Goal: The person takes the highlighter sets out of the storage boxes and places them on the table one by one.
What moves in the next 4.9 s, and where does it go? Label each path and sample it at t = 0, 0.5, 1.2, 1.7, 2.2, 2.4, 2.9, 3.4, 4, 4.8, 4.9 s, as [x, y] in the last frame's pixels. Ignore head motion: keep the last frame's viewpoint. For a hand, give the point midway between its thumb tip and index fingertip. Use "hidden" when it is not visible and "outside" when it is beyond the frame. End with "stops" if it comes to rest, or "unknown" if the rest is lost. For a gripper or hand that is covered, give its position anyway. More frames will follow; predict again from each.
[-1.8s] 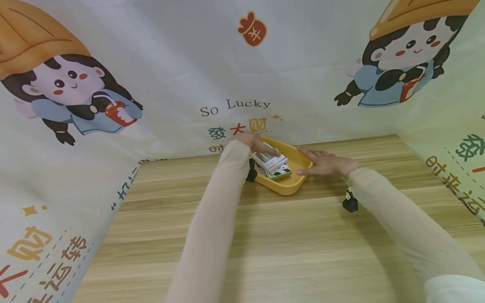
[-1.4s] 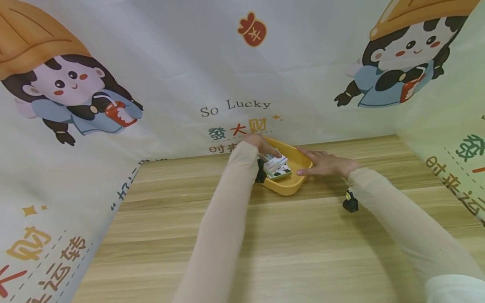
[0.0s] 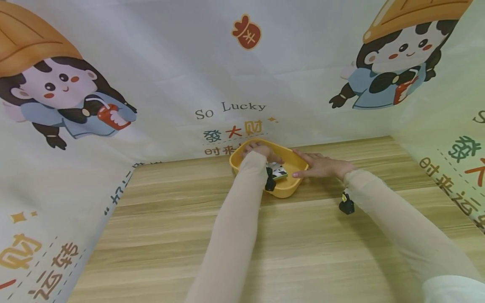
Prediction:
white highlighter box: hidden hidden hidden hidden [268, 161] [269, 160] [266, 158] [260, 158] [248, 159] [236, 162] [235, 161]
left hand: [262, 151] [262, 151] [263, 151] [263, 150] [263, 151] [265, 151] [262, 151] [257, 146] [248, 148] [238, 154] [237, 153]

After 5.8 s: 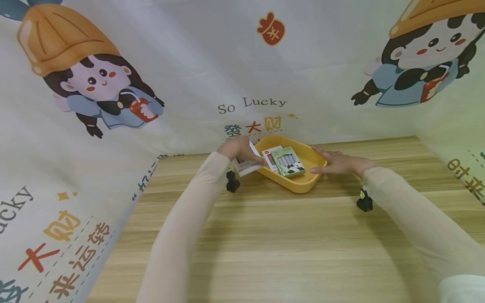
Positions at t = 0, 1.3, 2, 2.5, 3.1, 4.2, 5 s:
white highlighter box: [246, 159] [251, 170] [256, 178] [260, 186] [263, 191] [275, 206] [281, 213]
left hand: [250, 156] [255, 163] [261, 171] [265, 178] [268, 183] [279, 198] [285, 206]

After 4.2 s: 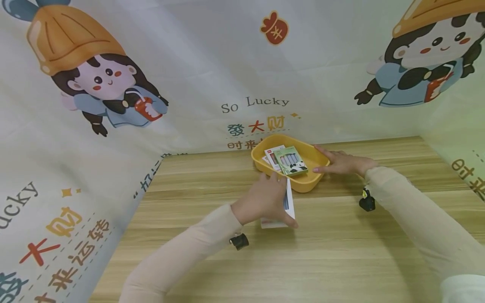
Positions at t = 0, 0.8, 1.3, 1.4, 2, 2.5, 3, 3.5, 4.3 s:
white highlighter box: [277, 205] [283, 212] [286, 216] [286, 217] [289, 221] [291, 221] [293, 224] stops
left hand: [282, 197] [287, 204] [288, 208] [288, 210] [292, 214] [294, 216] [295, 219] [296, 222] [297, 224]

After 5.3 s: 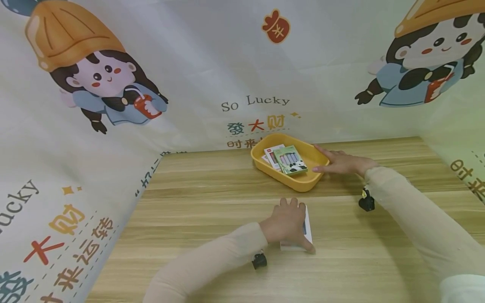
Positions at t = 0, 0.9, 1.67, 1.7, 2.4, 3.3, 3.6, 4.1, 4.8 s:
left hand: [297, 225] [298, 223] [292, 208] [292, 208] [282, 188] [279, 173] [280, 169] [282, 160] [282, 155]

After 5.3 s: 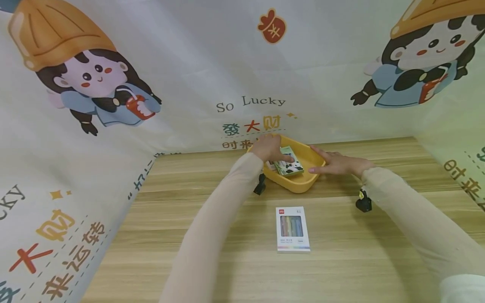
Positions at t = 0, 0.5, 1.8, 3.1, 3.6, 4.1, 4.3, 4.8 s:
left hand: [278, 152] [279, 151] [284, 157] [286, 157] stops

